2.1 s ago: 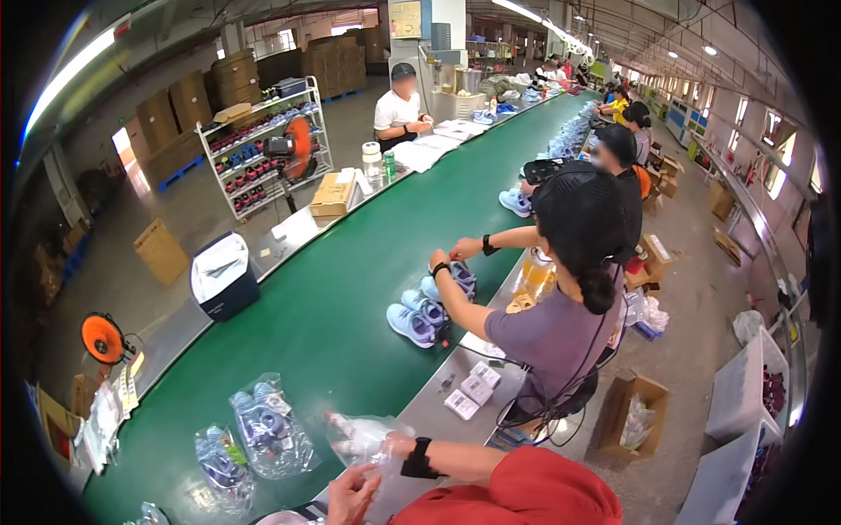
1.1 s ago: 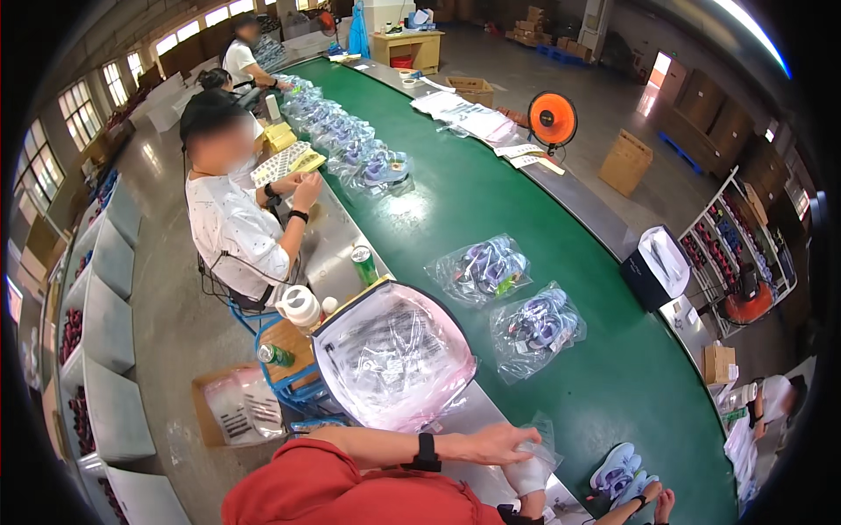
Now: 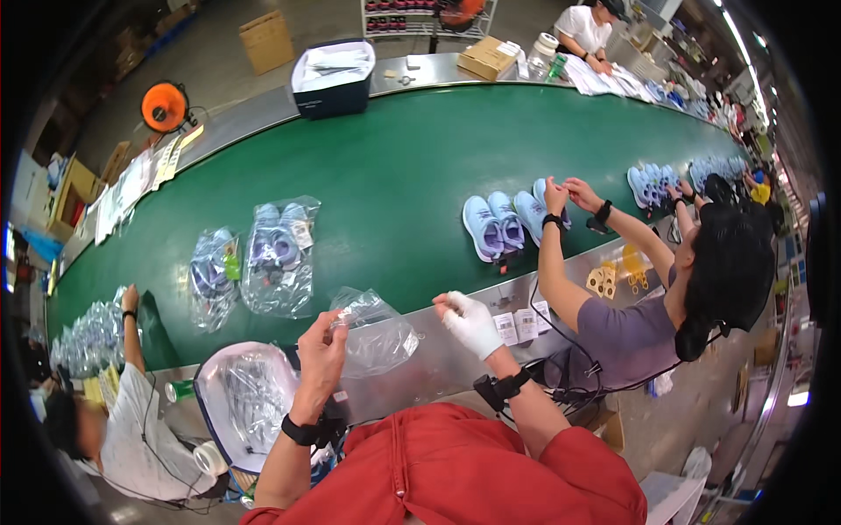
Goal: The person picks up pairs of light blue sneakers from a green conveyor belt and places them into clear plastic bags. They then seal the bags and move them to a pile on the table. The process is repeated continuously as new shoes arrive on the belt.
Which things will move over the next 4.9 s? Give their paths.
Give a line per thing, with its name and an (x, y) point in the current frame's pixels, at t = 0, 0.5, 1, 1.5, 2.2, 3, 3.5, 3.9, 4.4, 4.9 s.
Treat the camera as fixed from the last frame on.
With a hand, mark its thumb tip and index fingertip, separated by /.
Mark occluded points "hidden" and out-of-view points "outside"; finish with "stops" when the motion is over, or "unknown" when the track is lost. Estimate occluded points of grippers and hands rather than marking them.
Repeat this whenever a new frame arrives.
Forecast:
pair of light blue sneakers: (493, 224) (489, 227) (476, 230) (413, 316) (400, 299) (317, 237) stops
clear plastic bag: (373, 333) (392, 262) (387, 265) (356, 304) (393, 300) (310, 257) stops
clear plastic bag: hidden hidden hidden hidden hidden (289, 401) (289, 401) (314, 399) (332, 398) (332, 393)
left hand: (344, 327)/(344, 315) (373, 255)/(373, 243) (360, 232)/(364, 231) (413, 253)/(412, 249) (373, 275)/(374, 268) (288, 399)/(264, 388) (309, 409)/(316, 408) (302, 409)/(317, 405) (305, 413)/(305, 408) (325, 389)/(312, 380)
right hand: (442, 309)/(441, 304) (482, 271)/(492, 251) (543, 244)/(505, 239) (413, 372)/(411, 352) (391, 350)/(400, 332) (369, 341)/(373, 331) (385, 369)/(387, 362) (319, 408)/(314, 383) (339, 386)/(337, 389) (338, 394)/(331, 392)

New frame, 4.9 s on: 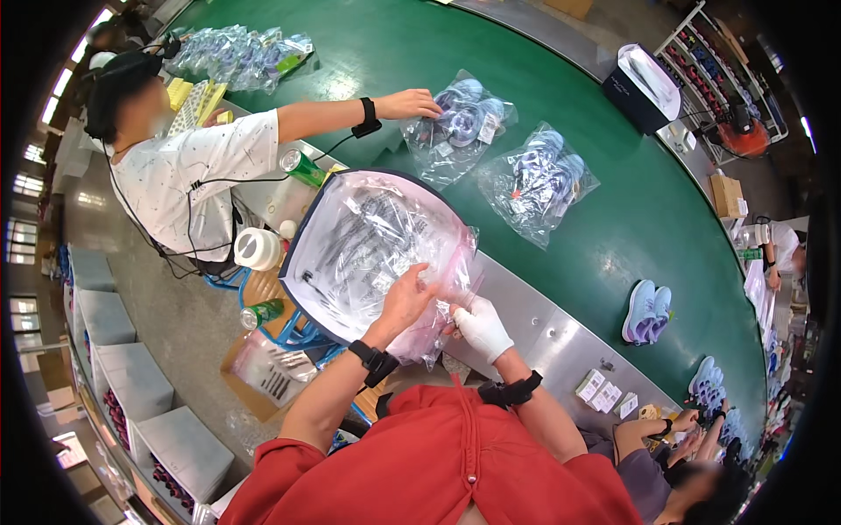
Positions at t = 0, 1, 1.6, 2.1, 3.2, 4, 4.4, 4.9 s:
pair of light blue sneakers: (647, 312) (647, 312) (647, 312) (647, 312) (647, 312) (647, 312) (647, 312) (636, 287)
clear plastic bag: (423, 291) (398, 288) (415, 271) (431, 277) (658, 341) (606, 323) (646, 274) (653, 258)
left hand: (433, 287)/(425, 268) (387, 299)/(394, 287) (421, 293)/(402, 270) (418, 255)/(417, 249) (635, 338)/(635, 333) (592, 309)/(592, 299) (615, 244)/(614, 233) (619, 224)/(614, 218)
right hand: (454, 308)/(443, 297) (415, 331)/(405, 296) (427, 306)/(428, 277) (479, 304)/(480, 285) (626, 351)/(633, 340) (554, 356)/(550, 348) (629, 327)/(638, 318) (614, 310)/(624, 308)

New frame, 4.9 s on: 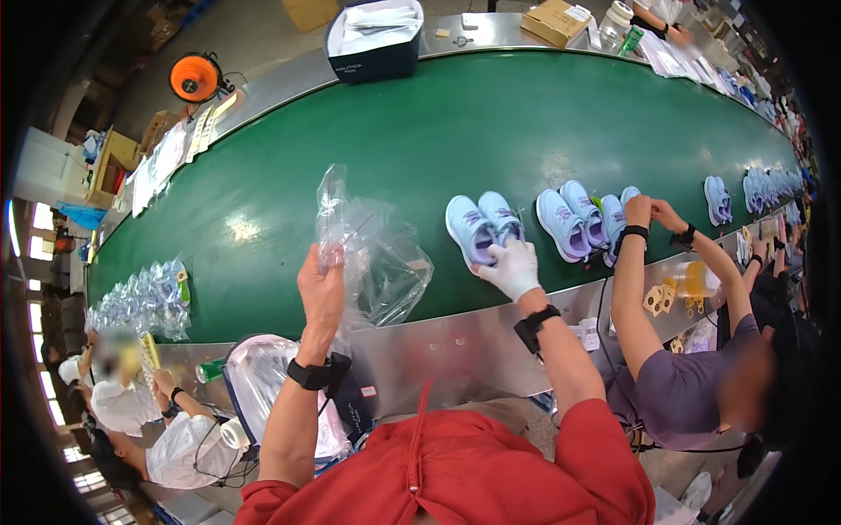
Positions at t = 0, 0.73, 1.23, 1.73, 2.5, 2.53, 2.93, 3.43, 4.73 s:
pair of light blue sneakers: (484, 228) (448, 340) (432, 343) (420, 345) (333, 324) (333, 324) (333, 324) (333, 324) hidden
clear plastic bag: (373, 256) (345, 365) (416, 398) (418, 353) (336, 302) (330, 302) (333, 326) (333, 326) hidden
pair of light blue sneakers: (572, 219) (572, 219) (572, 219) (572, 219) (572, 219) (572, 219) (572, 219) (572, 219) (521, 239)
left hand: (340, 250)/(339, 246) (438, 289)/(437, 282) (418, 362)/(417, 357) (400, 305)/(400, 299) (315, 290)/(324, 281) (314, 290)/(322, 281) (381, 288)/(390, 281) (335, 279)/(331, 268) (347, 273)/(348, 272)
right hand: (482, 269)/(496, 254) (425, 364)/(436, 351) (400, 387)/(413, 383) (394, 327)/(397, 322) (359, 317)/(364, 315) (362, 315)/(368, 318) (400, 316)/(404, 323) (441, 329)/(455, 311) (487, 279)/(501, 259)

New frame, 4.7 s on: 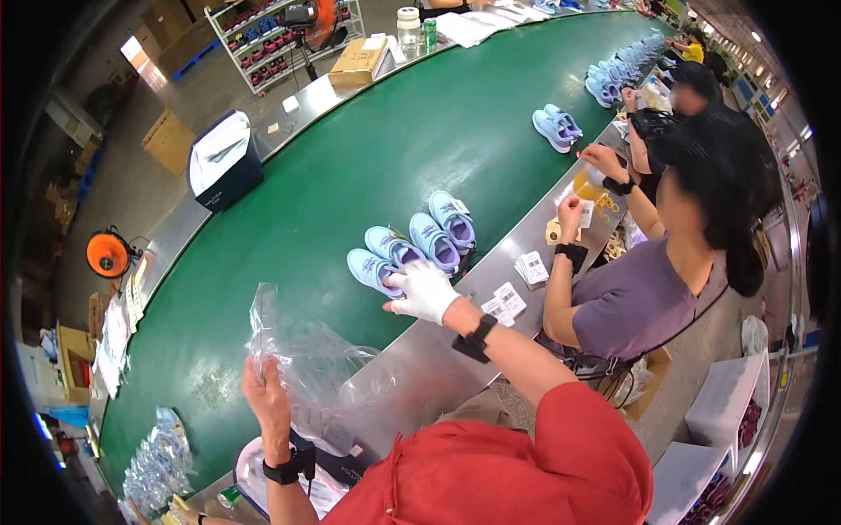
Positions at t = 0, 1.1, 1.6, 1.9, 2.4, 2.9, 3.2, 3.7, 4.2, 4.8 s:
pair of light blue sneakers: (385, 261) (345, 422) (348, 505) (354, 468) (342, 427) (307, 398) (287, 414) (313, 398) (239, 359) (218, 431)
clear plastic bag: (315, 367) (270, 452) (289, 460) outside (317, 466) (293, 428) (291, 442) (283, 424) (242, 370) (218, 430)
left hand: (269, 358)/(271, 358) (344, 372)/(337, 361) (306, 349)/(300, 346) (373, 410)/(374, 401) (311, 420)/(305, 407) (373, 416)/(353, 401) (390, 432)/(381, 418) (307, 402)/(309, 395) (289, 397)/(290, 396) (299, 371)/(310, 375)
right hand: (391, 308)/(395, 285) (367, 403)/(383, 386) (394, 462)/(392, 453) (373, 437)/(365, 426) (367, 403)/(369, 393) (355, 385)/(354, 377) (359, 414)/(356, 408) (344, 409)/(345, 404) (280, 381)/(278, 376) (315, 387)/(324, 391)

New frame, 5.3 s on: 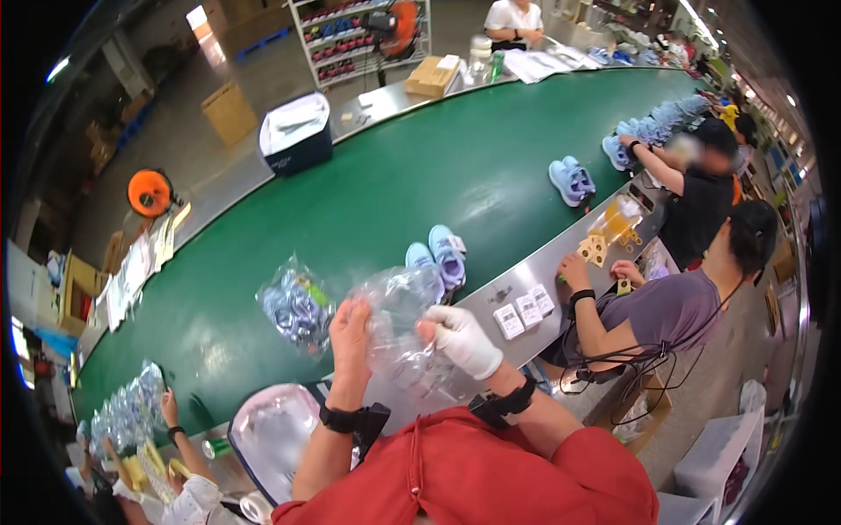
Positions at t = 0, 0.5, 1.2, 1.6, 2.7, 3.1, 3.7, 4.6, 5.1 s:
pair of light blue sneakers: (436, 261) (436, 261) (436, 261) (436, 261) (425, 244) (421, 317) (413, 347) (369, 303) (324, 266)
clear plastic bag: (401, 328) (390, 328) (399, 321) (359, 354) (356, 306) (355, 304) (386, 317) (379, 309) (332, 272)
left hand: (362, 303)/(366, 310) (317, 302)/(323, 303) (422, 377)/(427, 376) (338, 322)/(333, 323) (322, 286)/(321, 292) (398, 300)/(396, 300) (420, 317)/(416, 313) (464, 372)/(459, 368) (266, 345)/(262, 340)
right hand: (420, 326)/(425, 339) (465, 324)/(475, 331) (424, 338)/(417, 326) (379, 359)/(374, 350) (481, 243)/(456, 251) (412, 359)/(425, 342) (404, 384)/(410, 365) (387, 340)/(397, 328) (385, 326)/(395, 316)

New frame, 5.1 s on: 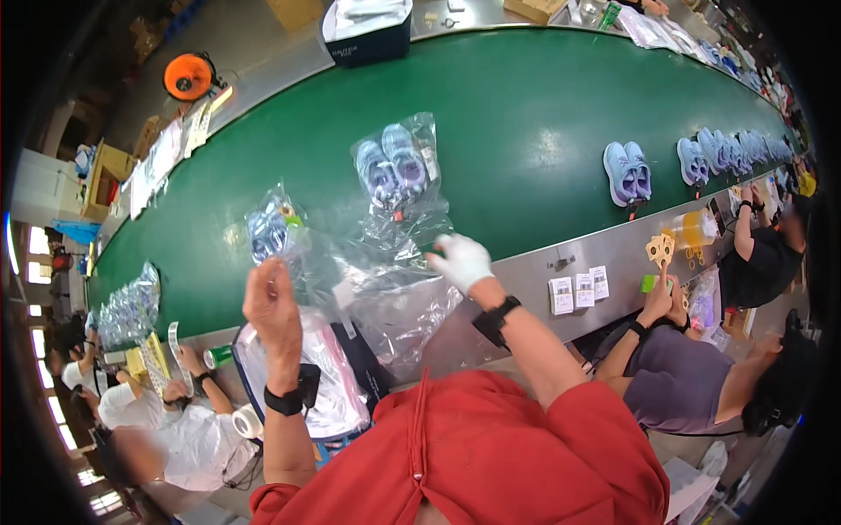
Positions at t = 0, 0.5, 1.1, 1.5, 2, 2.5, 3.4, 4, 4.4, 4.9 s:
pair of light blue sneakers: (627, 172) (627, 172) (627, 172) (627, 172) (627, 172) (627, 172) (619, 175) (605, 171) (560, 267) (465, 349)
clear plastic bag: (392, 304) (397, 290) (383, 295) (373, 266) (415, 297) (448, 314) (467, 269) (470, 263) (436, 247) (413, 238)
left hand: (285, 269)/(281, 262) (432, 320)/(426, 297) (363, 295)/(367, 287) (306, 274)/(312, 273) (357, 279)/(359, 295) (491, 400)/(498, 389) (448, 250)/(444, 247) (440, 237)/(436, 238) (430, 225)/(429, 227) (501, 251)/(498, 248)
right hand: (429, 263)/(443, 253) (456, 300)/(454, 302) (429, 312)/(439, 296) (518, 265)/(514, 276) (487, 284)/(497, 284) (446, 301)/(448, 277) (574, 210)/(585, 201) (582, 191)/(586, 194) (610, 283)/(582, 258) (460, 376)/(464, 359)

